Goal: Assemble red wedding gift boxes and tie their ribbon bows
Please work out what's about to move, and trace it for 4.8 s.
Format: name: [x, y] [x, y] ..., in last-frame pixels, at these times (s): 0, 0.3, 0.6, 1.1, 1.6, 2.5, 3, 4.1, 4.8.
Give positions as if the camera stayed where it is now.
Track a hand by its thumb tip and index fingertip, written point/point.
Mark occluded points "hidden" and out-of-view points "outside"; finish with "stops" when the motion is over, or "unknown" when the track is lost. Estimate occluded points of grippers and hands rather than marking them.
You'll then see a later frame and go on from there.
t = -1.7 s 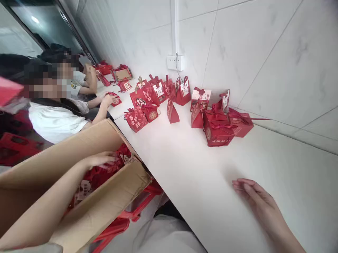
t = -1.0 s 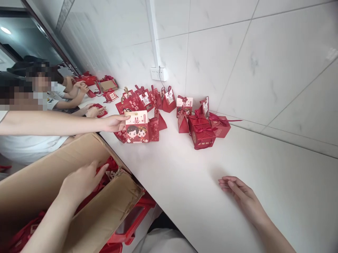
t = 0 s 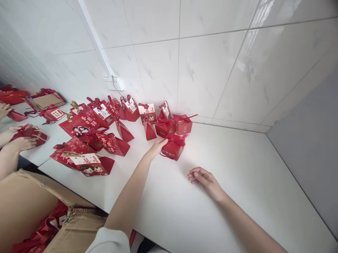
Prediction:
red square gift box with ribbon bow and cord handle: [173, 147] [183, 177] [184, 179] [186, 181] [186, 180] [185, 180] [188, 179] [186, 176] [187, 176]
left hand: [169, 138]/[171, 138] [165, 148]/[170, 145] [172, 171]/[177, 157] [185, 178]/[185, 176] [183, 177]/[184, 178] [177, 174]/[177, 172] [185, 177]/[185, 178] [185, 173]/[186, 173] [187, 175]/[186, 175]
right hand: [196, 172]/[191, 174] [212, 163]/[211, 171] [207, 164]/[203, 167] [193, 170]/[195, 174] [193, 168]/[196, 174] [194, 180]/[197, 181] [199, 183]/[200, 186] [180, 192]/[180, 188] [178, 192]/[173, 189]

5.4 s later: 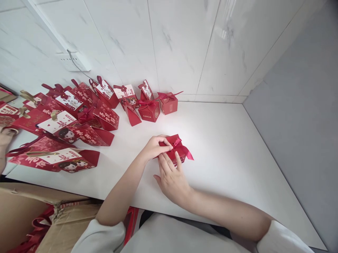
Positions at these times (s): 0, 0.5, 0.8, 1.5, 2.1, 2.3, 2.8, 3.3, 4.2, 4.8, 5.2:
left hand: [173, 148]/[171, 148] [173, 147]/[172, 148] [173, 148]/[171, 148] [175, 153]/[170, 151] [166, 147]/[164, 143] [159, 146]/[156, 151] [163, 150]/[164, 150] [166, 149]/[159, 154] [173, 151]/[173, 151] [161, 143]/[159, 147] [165, 150]/[159, 157]
right hand: [155, 175]/[155, 159] [164, 162]/[157, 164] [161, 168]/[156, 168] [163, 167]/[157, 170] [172, 160]/[166, 157] [181, 143]/[181, 143] [182, 149]/[181, 150] [180, 145]/[188, 149] [183, 155]/[191, 161] [186, 145]/[190, 151] [181, 147]/[189, 154]

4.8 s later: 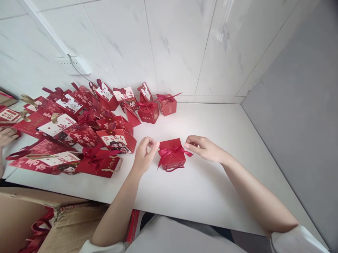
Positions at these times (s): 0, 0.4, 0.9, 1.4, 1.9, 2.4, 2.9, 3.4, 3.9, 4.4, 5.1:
red square gift box with ribbon bow and cord handle: [172, 154] [172, 154] [172, 154] [174, 154] [174, 154] [176, 156] [177, 158] [177, 156] [176, 156] [178, 156] [180, 137]
left hand: [160, 144]/[158, 148] [164, 151]/[159, 159] [163, 149]/[159, 157] [165, 150]/[160, 158] [163, 147]/[160, 154] [177, 151]/[176, 151] [179, 152]/[176, 152] [176, 153]/[175, 153] [158, 143]/[157, 152] [166, 150]/[163, 158] [170, 124]/[167, 130]
right hand: [185, 146]/[189, 152] [180, 148]/[188, 155] [180, 145]/[190, 153] [182, 146]/[192, 154] [184, 148]/[188, 150] [181, 140]/[183, 145] [181, 141]/[182, 146] [188, 151]/[195, 158] [192, 147]/[192, 144] [185, 144]/[191, 152] [188, 122]/[194, 129]

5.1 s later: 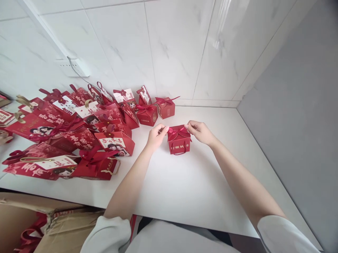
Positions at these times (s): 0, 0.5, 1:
red square gift box with ribbon bow and cord handle: [178, 139] [178, 128] [181, 128]
left hand: [169, 127]/[166, 133] [160, 125]/[164, 119] unknown
right hand: [186, 125]/[192, 132] [199, 119]/[190, 116] [196, 120]/[180, 120]

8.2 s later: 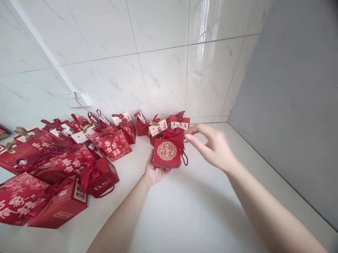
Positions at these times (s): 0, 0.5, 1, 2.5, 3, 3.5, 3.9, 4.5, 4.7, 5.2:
red square gift box with ribbon bow and cord handle: [168, 150] [161, 150] [168, 149] [173, 150] [172, 150] [171, 151] [170, 151] [165, 156] [167, 161] [173, 166]
left hand: [156, 151]/[171, 151] [154, 153]/[168, 148] [154, 151]/[162, 148] [144, 131]/[144, 127] unknown

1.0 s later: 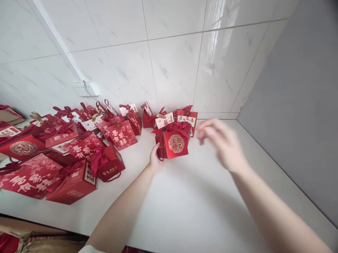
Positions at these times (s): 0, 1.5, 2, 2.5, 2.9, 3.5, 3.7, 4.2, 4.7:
red square gift box with ribbon bow and cord handle: [173, 142] [178, 143] [177, 143] [176, 144] [175, 144] [170, 148] [172, 153] [178, 158] [168, 154]
left hand: [160, 143]/[167, 140] [150, 122]/[151, 119] unknown
right hand: [189, 139]/[187, 130] [178, 154]/[183, 137] unknown

